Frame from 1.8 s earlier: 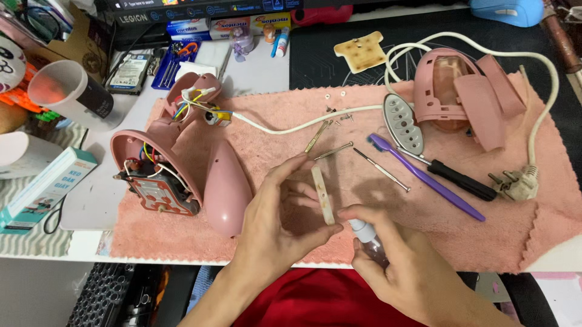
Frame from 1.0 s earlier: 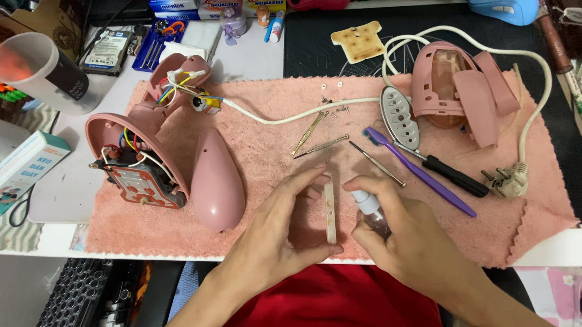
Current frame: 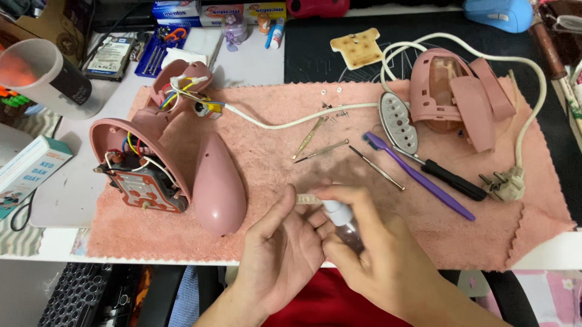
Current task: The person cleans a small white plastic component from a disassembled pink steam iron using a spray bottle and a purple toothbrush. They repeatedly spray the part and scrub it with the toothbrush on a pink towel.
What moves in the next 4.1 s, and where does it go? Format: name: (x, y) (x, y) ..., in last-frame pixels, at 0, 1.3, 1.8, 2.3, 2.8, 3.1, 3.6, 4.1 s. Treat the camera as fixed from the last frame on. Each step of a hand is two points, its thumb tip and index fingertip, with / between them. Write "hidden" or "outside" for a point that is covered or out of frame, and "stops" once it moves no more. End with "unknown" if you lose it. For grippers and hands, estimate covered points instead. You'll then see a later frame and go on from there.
small white plastic strip: (309, 199) (304, 202) (334, 197) (327, 195) (321, 200) (321, 186) stops
small clear spray bottle: (346, 226) (265, 72) stops
purple toothbrush: (418, 176) (418, 176) (422, 173) (398, 213) (394, 224) (383, 227) (378, 216) (386, 214)
left hand: (292, 187)/(334, 186) (323, 215)/(326, 203) (339, 207)/(334, 182) (302, 192)/(301, 156) (313, 204)/(311, 188) (314, 205)/(310, 168) (310, 210)/(300, 146) (304, 210)/(298, 143)
right hand: (334, 243)/(320, 197) (461, 163)/(460, 154) (401, 169)/(409, 162) (393, 215)/(386, 207) (387, 226)/(379, 212) (373, 224)/(370, 214) (367, 217)/(359, 207) (377, 220)/(366, 207)

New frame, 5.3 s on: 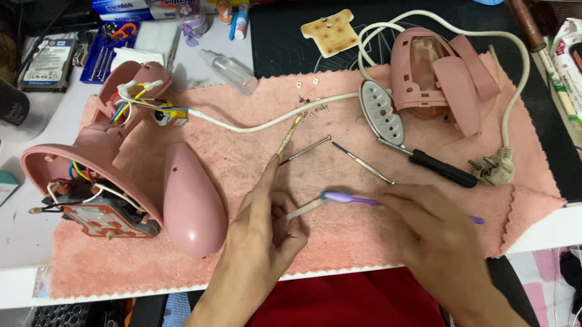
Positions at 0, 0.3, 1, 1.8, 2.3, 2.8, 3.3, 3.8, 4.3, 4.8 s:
small white plastic strip: (313, 205) (313, 204) (315, 205) (315, 211) (312, 208) (316, 205) (309, 209) (317, 204) (314, 207) (302, 214)
purple toothbrush: (402, 207) (390, 213) (388, 222) (414, 222) (353, 221) (372, 205) (399, 193) (369, 211) (428, 199) (403, 210)
left hand: (297, 222)/(274, 158) (298, 222)/(281, 157) (295, 223)/(284, 159) (292, 232)/(276, 175) (291, 230)/(267, 163) (293, 223)/(269, 157) (291, 226)/(278, 153) (290, 223)/(273, 154) (292, 225)/(273, 153) (277, 236)/(256, 157)
right hand: (383, 214)/(370, 198) (376, 218)/(360, 203) (384, 221)/(370, 208) (416, 220)/(409, 217) (348, 218)/(334, 212) (367, 210)/(341, 203) (375, 200)/(361, 193) (371, 211)/(357, 208) (421, 212)/(393, 192) (407, 205)/(382, 195)

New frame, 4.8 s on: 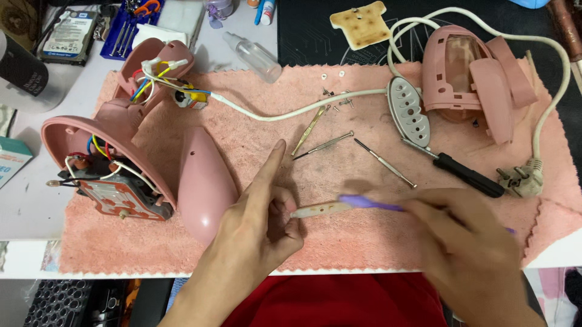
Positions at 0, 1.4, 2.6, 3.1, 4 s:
small white plastic strip: (321, 209) (317, 206) (323, 203) (307, 211) (317, 202)
purple toothbrush: (426, 213) (364, 199) (372, 202) (391, 192) (343, 248)
left hand: (292, 230)/(279, 147) (297, 225)/(284, 140) (292, 228)/(285, 140) (288, 227)/(286, 137) (305, 215)/(292, 222)
right hand: (431, 209)/(405, 196) (359, 194)/(342, 199) (359, 214)/(342, 206) (373, 201)/(352, 195) (342, 259)/(346, 264)

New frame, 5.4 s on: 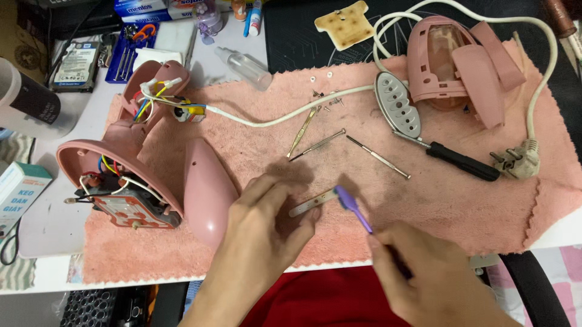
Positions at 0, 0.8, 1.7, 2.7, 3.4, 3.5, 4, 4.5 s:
purple toothbrush: (377, 238) (351, 245) (349, 233) (343, 242) (368, 236) (377, 227) (382, 225) (414, 210)
left hand: (317, 210)/(309, 189) (317, 206)/(310, 205) (315, 206)/(298, 218) (314, 205)/(304, 217) (316, 205)/(312, 216) (316, 205)/(312, 213) stops
right hand: (380, 248)/(384, 253) (347, 249)/(352, 257) (349, 238)/(356, 248) (353, 248)/(350, 249) (359, 246)/(366, 256) (369, 235)/(378, 248) (375, 230)/(385, 242) (412, 220)/(406, 204)

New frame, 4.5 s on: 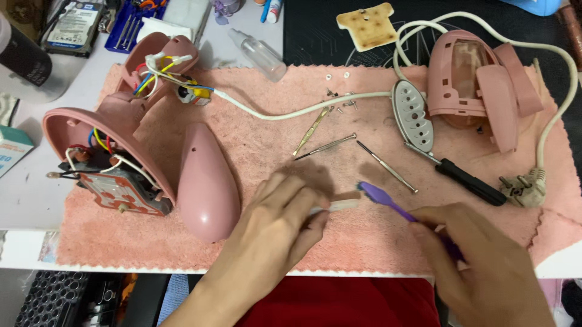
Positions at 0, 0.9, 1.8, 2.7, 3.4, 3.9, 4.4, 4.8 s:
small white plastic strip: (333, 206) (322, 207) (329, 206) (323, 207) (327, 209) (324, 212) (316, 213) (313, 211)
small clear spray bottle: (259, 55) (259, 55) (259, 55) (259, 55) (259, 55) (259, 55) (250, 46) (322, 146)
purple toothbrush: (420, 225) (424, 196) (466, 207) (412, 195) (379, 194) (406, 176) (399, 180) (399, 180)
left hand: (325, 212)/(313, 215) (304, 218)/(301, 214) (310, 219)/(304, 219) (308, 216)/(305, 215) (309, 217)/(308, 208) (302, 221)/(305, 209) (298, 226)/(298, 210) (294, 222)/(298, 214)
right hand: (417, 235)/(413, 218) (431, 211)/(390, 189) (458, 224)/(428, 200) (402, 212)/(371, 198) (383, 209)/(347, 193) (383, 174)/(369, 151) (244, 66)/(249, 22) (315, 170)/(296, 109)

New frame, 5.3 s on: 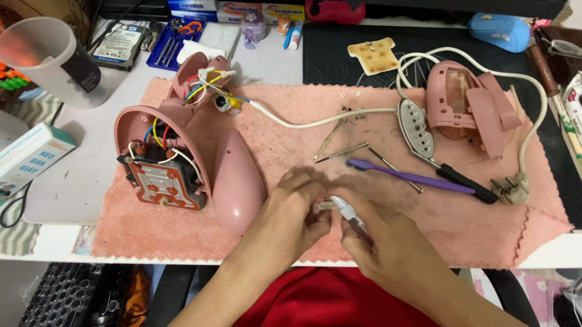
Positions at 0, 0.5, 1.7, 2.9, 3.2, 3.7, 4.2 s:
small white plastic strip: (327, 205) (330, 204) (336, 203) (351, 201) (347, 202) (339, 205) (341, 202)
small clear spray bottle: (353, 220) (355, 222) (369, 224) (305, 62) (275, 87) stops
purple toothbrush: (411, 177) (411, 177) (411, 177) (411, 177) (408, 174) (405, 214) (410, 208)
left hand: (325, 214)/(319, 212) (327, 214)/(330, 205) (328, 214)/(335, 198) (335, 211)/(337, 199) (328, 213)/(331, 202) (326, 213)/(329, 200) (320, 215)/(325, 207)
right hand: (350, 232)/(329, 192) (353, 233)/(336, 195) (366, 237)/(344, 196) (298, 94)/(311, 64) (375, 178)/(377, 164) (368, 216)/(357, 202) (365, 217)/(348, 209)

